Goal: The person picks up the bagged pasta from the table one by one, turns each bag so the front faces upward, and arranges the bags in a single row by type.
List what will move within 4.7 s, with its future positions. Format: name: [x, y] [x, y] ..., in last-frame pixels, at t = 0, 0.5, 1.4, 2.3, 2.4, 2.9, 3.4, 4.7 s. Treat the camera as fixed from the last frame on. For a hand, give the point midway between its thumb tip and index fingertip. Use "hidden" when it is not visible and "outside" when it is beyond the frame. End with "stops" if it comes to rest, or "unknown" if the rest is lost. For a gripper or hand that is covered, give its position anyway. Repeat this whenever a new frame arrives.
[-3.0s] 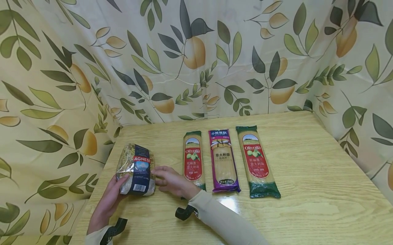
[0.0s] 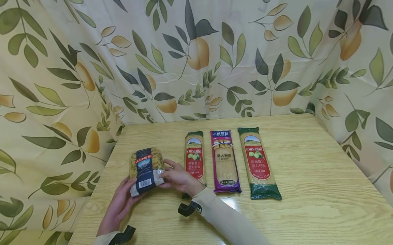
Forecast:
Agnesi short pasta bag with dark blue label: [146, 171] [150, 167] [158, 160] [162, 159] stops
left hand: [139, 177] [143, 171] [154, 161] [158, 160] [158, 160] [158, 160] [158, 160] [169, 131]
right hand: [168, 167] [170, 165] [173, 161] [176, 159] [176, 159] [176, 158] [179, 147] [220, 124]

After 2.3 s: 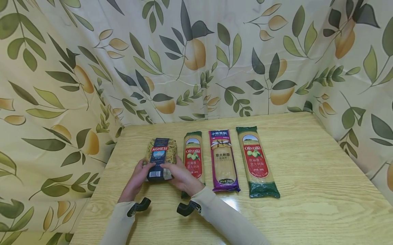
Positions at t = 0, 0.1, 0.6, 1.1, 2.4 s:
left hand: [157, 160] [157, 160] [157, 160] [157, 160] [167, 131]
right hand: [175, 159] [175, 159] [175, 158] [178, 147] [217, 123]

